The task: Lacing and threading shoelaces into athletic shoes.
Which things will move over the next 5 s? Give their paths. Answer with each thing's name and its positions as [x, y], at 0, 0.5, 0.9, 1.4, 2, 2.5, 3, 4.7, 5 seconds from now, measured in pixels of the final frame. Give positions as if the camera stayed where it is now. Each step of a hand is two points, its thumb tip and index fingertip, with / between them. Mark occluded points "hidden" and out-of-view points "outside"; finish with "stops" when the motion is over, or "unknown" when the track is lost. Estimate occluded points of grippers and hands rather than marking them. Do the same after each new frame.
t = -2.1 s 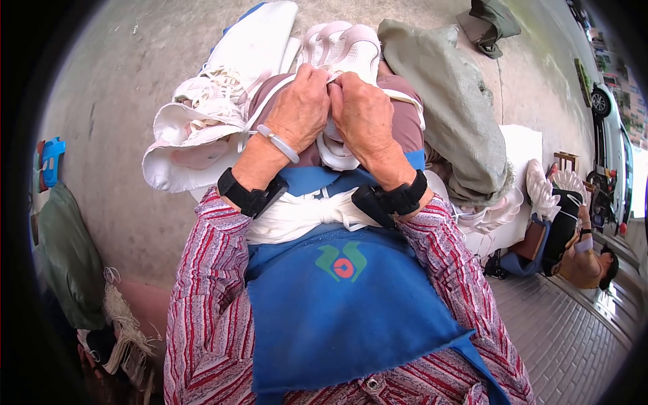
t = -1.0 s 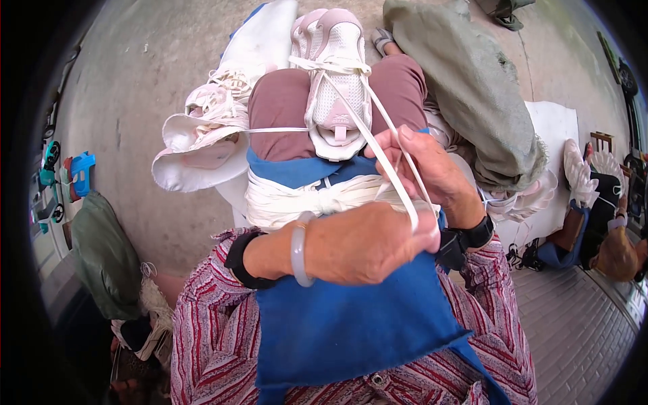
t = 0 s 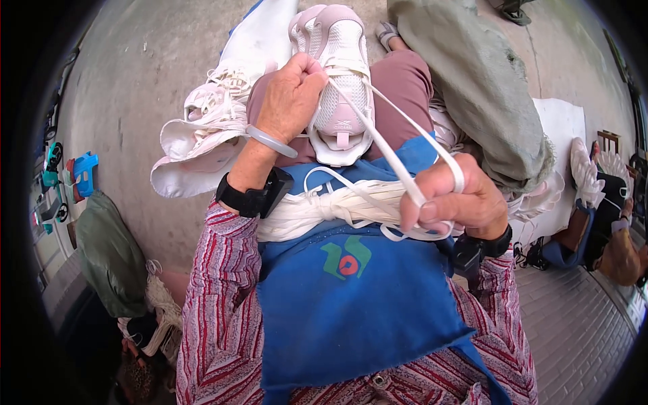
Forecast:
white flat shoelace: [380, 142] [321, 155] [340, 90] [336, 92] [339, 137] [339, 146] [341, 145] [334, 92] [337, 90]
left hand: [322, 73]/[315, 79] [335, 96]/[355, 109] [317, 109]/[332, 68] [314, 110]/[331, 78] [331, 158]/[324, 174] [347, 202]/[342, 209] [329, 114]/[359, 122] [295, 107]/[299, 97] [304, 114]/[300, 119]
right hand: [414, 219]/[396, 234] [330, 234]/[338, 222] [367, 77]/[375, 66] [361, 83]/[365, 73] [376, 127]/[377, 123] [342, 156]/[341, 157] [342, 163]/[347, 170] [381, 101]/[380, 90] [389, 104]/[384, 98]

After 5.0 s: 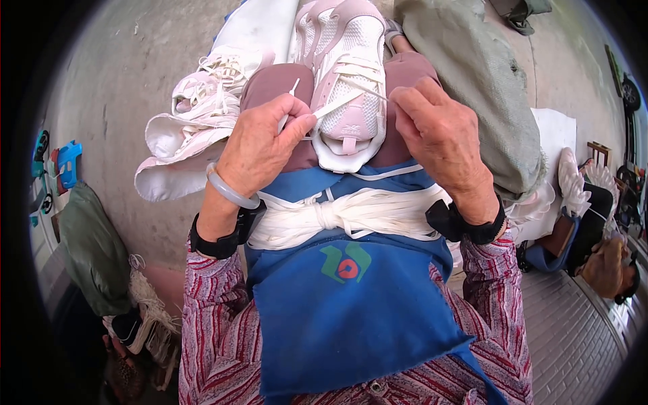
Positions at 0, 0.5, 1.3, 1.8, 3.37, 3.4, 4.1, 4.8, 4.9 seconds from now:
left hand: [312, 114]/[305, 118] [299, 88]/[290, 95] [238, 90]/[232, 64] [295, 116]/[296, 118] [319, 74]/[321, 81] [317, 75]/[319, 83] [317, 75]/[317, 80] [322, 85]/[317, 80] [321, 88]/[315, 79]
right hand: [403, 112]/[400, 105] [429, 115]/[421, 104] [415, 169]/[419, 158] [431, 149]/[433, 142] [403, 126]/[401, 119] [403, 123]/[401, 117] [401, 95]/[401, 92] stops

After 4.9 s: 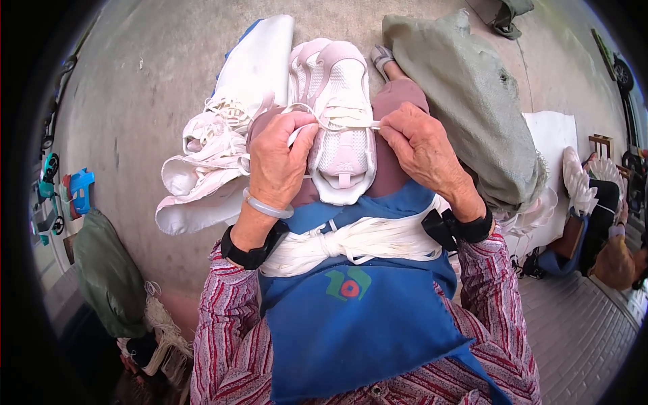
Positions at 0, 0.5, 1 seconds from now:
left hand: [315, 130]/[309, 121] [311, 140]/[307, 108] [308, 132]/[314, 110]
right hand: [386, 130]/[388, 128] [379, 129]/[383, 130] [362, 150]/[386, 135]

